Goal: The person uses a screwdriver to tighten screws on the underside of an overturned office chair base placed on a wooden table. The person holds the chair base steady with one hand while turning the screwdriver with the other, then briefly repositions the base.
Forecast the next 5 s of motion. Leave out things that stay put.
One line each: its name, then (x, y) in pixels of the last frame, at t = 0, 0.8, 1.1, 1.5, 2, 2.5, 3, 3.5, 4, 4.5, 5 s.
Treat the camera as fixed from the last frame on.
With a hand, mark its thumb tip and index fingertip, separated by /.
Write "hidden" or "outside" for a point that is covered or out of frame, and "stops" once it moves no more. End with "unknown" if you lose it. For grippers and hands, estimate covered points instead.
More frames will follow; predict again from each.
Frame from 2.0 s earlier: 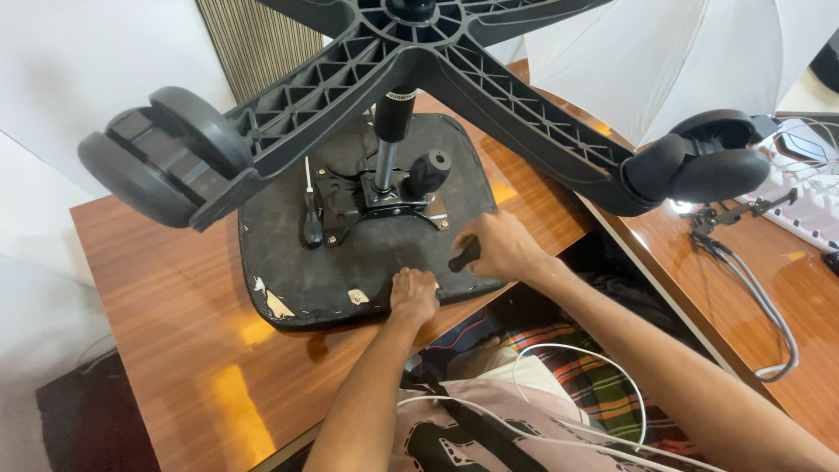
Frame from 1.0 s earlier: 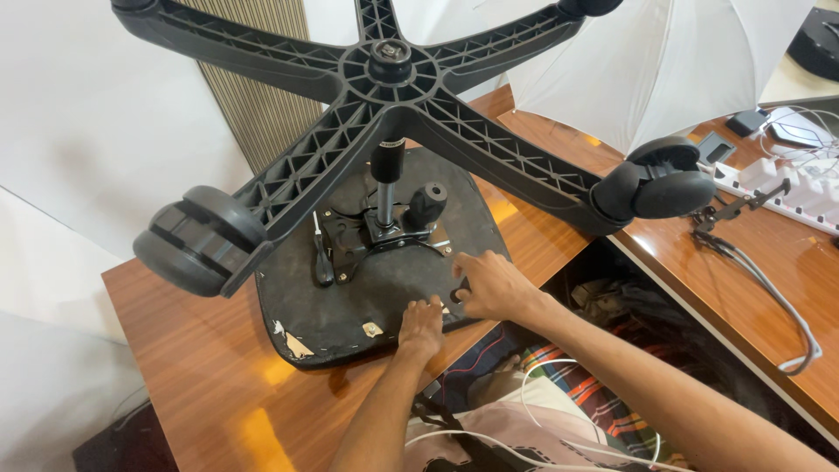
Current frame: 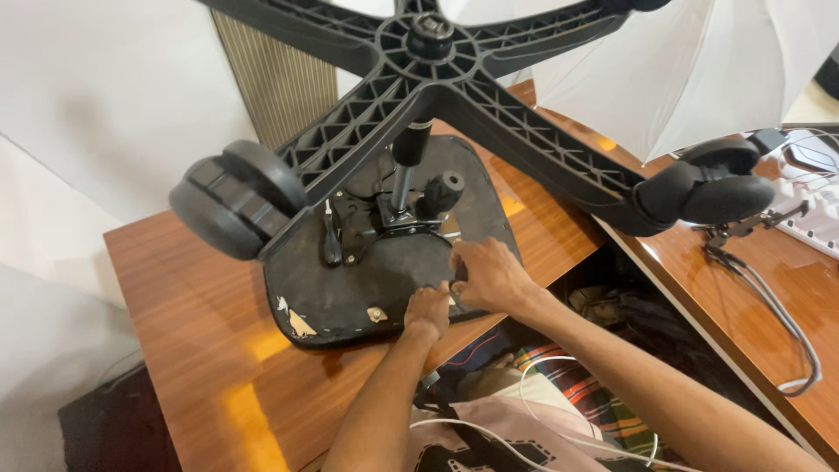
black-handled screwdriver: (459, 277) (467, 272) (468, 272) (460, 282) (459, 286) (457, 290) (469, 290) stops
right hand: (457, 285)/(460, 269) (468, 276)/(473, 262) (476, 281)/(466, 264) (455, 276)/(474, 273) (469, 300)/(453, 277) (458, 295)/(466, 282) (481, 299)/(472, 284) (475, 303)/(464, 290) (454, 289)/(476, 292) (478, 306)/(462, 280) (468, 307)/(476, 294)

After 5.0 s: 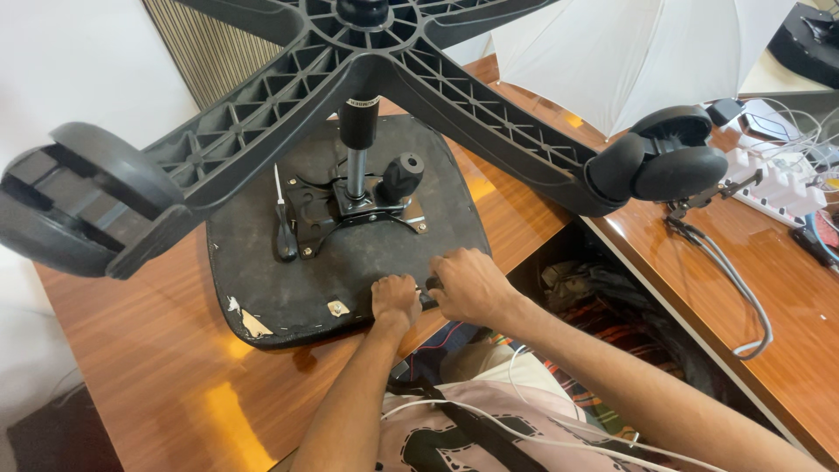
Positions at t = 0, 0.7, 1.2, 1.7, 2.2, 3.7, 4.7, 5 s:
right hand: (437, 293)/(444, 280) (447, 283)/(465, 281) (455, 285)/(468, 281) (442, 284)/(455, 281) (422, 287)/(426, 268) (441, 281)/(435, 263) (429, 267)/(452, 268) (444, 275)/(448, 266)

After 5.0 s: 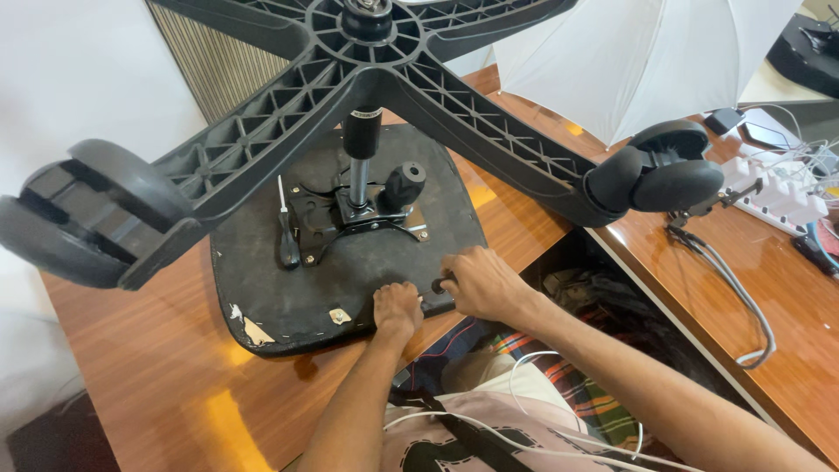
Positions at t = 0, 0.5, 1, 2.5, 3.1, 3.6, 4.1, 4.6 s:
right hand: (446, 286)/(450, 277) (452, 289)/(453, 280) (454, 289)/(436, 268) (416, 285)/(445, 284) (434, 283)/(449, 285) (435, 280)/(452, 283) (434, 287)/(439, 285) (432, 287)/(441, 282)

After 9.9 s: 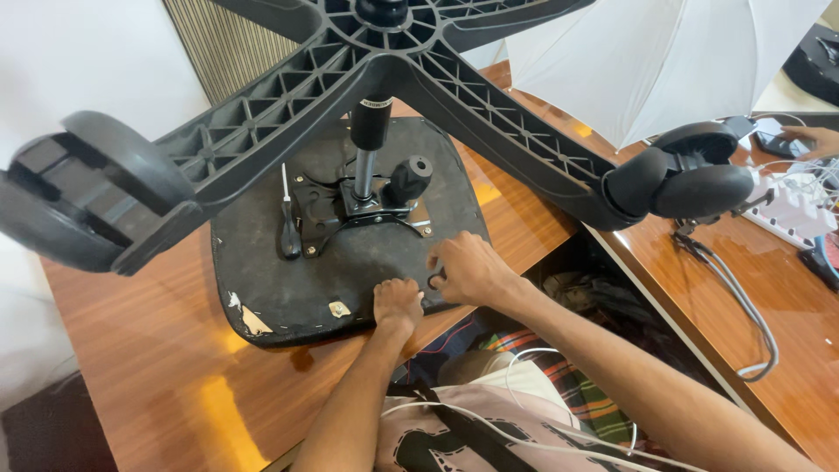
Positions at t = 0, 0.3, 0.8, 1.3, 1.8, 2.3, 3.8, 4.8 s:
black-handled screwdriver: (437, 278) (435, 277) (434, 274) (430, 272) (445, 269) (445, 275) (457, 274) (453, 275)
left hand: (422, 295)/(409, 294) (421, 296)/(411, 294) (410, 303)/(412, 289) (417, 312)/(419, 303) (424, 316)/(431, 299) (417, 319)/(425, 293) (692, 292)/(665, 241) (693, 281)/(657, 247)
right hand: (437, 282)/(435, 267) (440, 275)/(429, 260) (439, 270)/(441, 259) (424, 284)/(436, 274) (452, 271)/(444, 255) (447, 271)/(456, 263) (467, 278)/(460, 267) (464, 280)/(455, 267)

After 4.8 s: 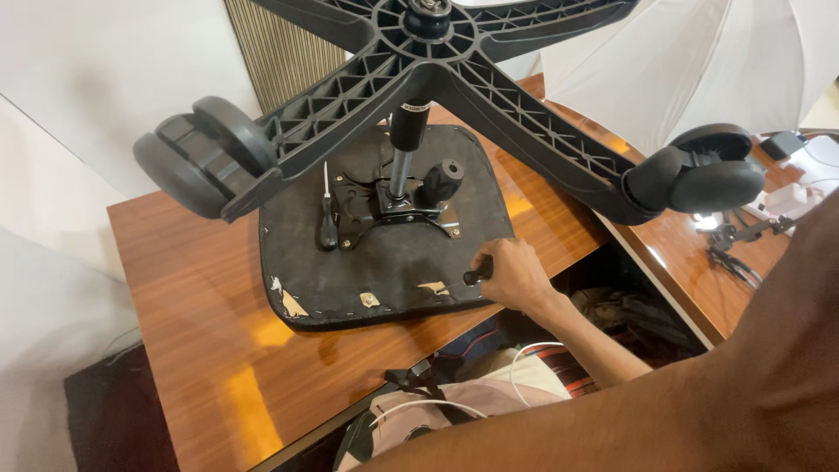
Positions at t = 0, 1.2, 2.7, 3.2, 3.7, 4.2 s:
black-handled screwdriver: (477, 273) (470, 274) (462, 274) (459, 271) stops
left hand: (714, 279)/(681, 247) (592, 308)/(573, 288) (437, 300)/(437, 290) (440, 284)/(444, 287) (433, 293)/(436, 288) (435, 291)/(436, 287)
right hand: (488, 279)/(480, 265) (478, 260)/(482, 253) (460, 276)/(476, 272) (452, 277)/(466, 255) (464, 286)/(456, 267) (452, 270)/(470, 261)

